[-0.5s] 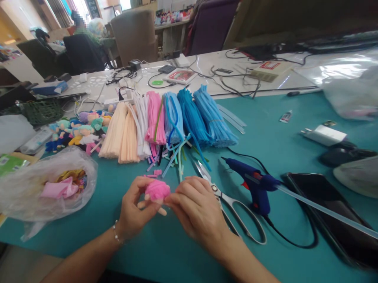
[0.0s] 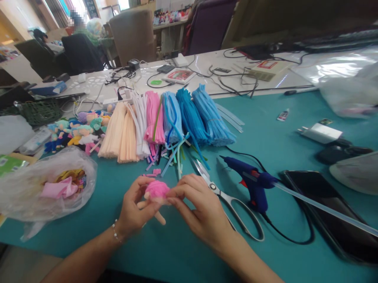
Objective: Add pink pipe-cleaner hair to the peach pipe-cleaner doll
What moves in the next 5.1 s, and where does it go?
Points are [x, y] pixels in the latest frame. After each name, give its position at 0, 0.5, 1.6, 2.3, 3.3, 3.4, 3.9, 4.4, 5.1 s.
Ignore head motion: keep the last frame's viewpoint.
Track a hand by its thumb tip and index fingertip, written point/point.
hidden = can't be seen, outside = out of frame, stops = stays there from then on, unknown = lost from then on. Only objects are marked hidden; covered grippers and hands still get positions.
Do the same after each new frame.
peach pipe-cleaner doll with pink hair: [157, 196] [160, 199] [158, 205] [159, 206] [140, 184] [140, 184] [144, 186] [150, 190] [150, 192]
blue hot glue gun: [253, 178] [253, 178] [253, 178] [253, 178] [253, 178] [253, 178] [253, 178] [239, 241] [201, 245]
left hand: [161, 200]/[156, 183] [163, 206]/[159, 187] [158, 196]/[158, 181] [161, 197]/[158, 184] [140, 174]/[136, 168] [140, 175]/[135, 168] [144, 179]/[138, 167] [150, 189]/[143, 174] [151, 193]/[145, 178]
right hand: [170, 190]/[170, 200] [170, 190]/[171, 202] [177, 180]/[175, 189] [174, 182]/[178, 195] [175, 193]/[174, 194] [188, 209]/[182, 197] [241, 181]/[252, 184] [210, 220]/[214, 219] [183, 229]/[188, 241]

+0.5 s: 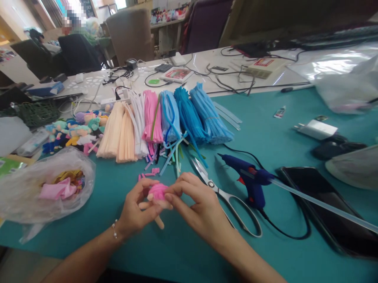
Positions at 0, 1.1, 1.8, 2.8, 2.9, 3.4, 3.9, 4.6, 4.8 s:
peach pipe-cleaner doll with pink hair: [158, 198] [156, 203] [158, 205] [138, 183] [138, 183] [142, 185] [148, 189] stops
blue hot glue gun: [249, 175] [249, 175] [249, 175] [249, 175] [249, 175] [249, 175] [236, 237] [198, 242] [198, 242]
left hand: [161, 205]/[158, 186] [157, 195]/[156, 180] [159, 195]/[157, 183] [138, 174]/[134, 167] [138, 174]/[134, 168] [142, 179]/[137, 166] [148, 188]/[142, 173] [149, 192]/[143, 177] [149, 193]/[144, 178]
right hand: [168, 188]/[169, 201] [175, 179]/[173, 188] [172, 180]/[176, 193] [173, 192]/[172, 193] [186, 207]/[180, 195] [238, 178]/[249, 181] [208, 218]/[212, 216] [181, 227]/[187, 239] [181, 226]/[186, 238]

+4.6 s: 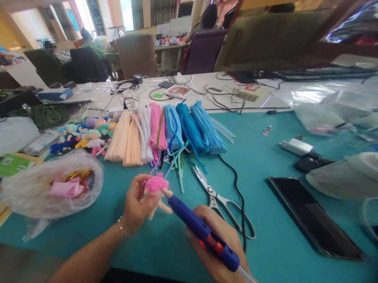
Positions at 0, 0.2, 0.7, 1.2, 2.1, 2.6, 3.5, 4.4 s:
peach pipe-cleaner doll with pink hair: [157, 191] [156, 191] [157, 191] [157, 191] [157, 191] [150, 187] [145, 184] [153, 184]
blue hot glue gun: [204, 233] [204, 233] [203, 232] [203, 232] [221, 224] [255, 184] [243, 183] [243, 183]
short pink pipe-cleaner piece: [171, 200] [171, 200] [171, 200] [171, 200] [171, 200] [171, 200] [171, 200] [174, 190]
left hand: [158, 192]/[152, 179] [159, 192]/[153, 180] [158, 193]/[152, 180] [158, 193]/[152, 180] [156, 189]/[150, 177] [149, 179]/[145, 173] [146, 176]/[139, 170] [151, 177]/[144, 172]
right hand: [188, 223]/[192, 233] [187, 222]/[192, 232] [187, 222]/[192, 232] [186, 222]/[193, 232] [200, 222]/[198, 217] [240, 186]/[237, 186] [200, 216]/[197, 220] [175, 189]/[175, 196]

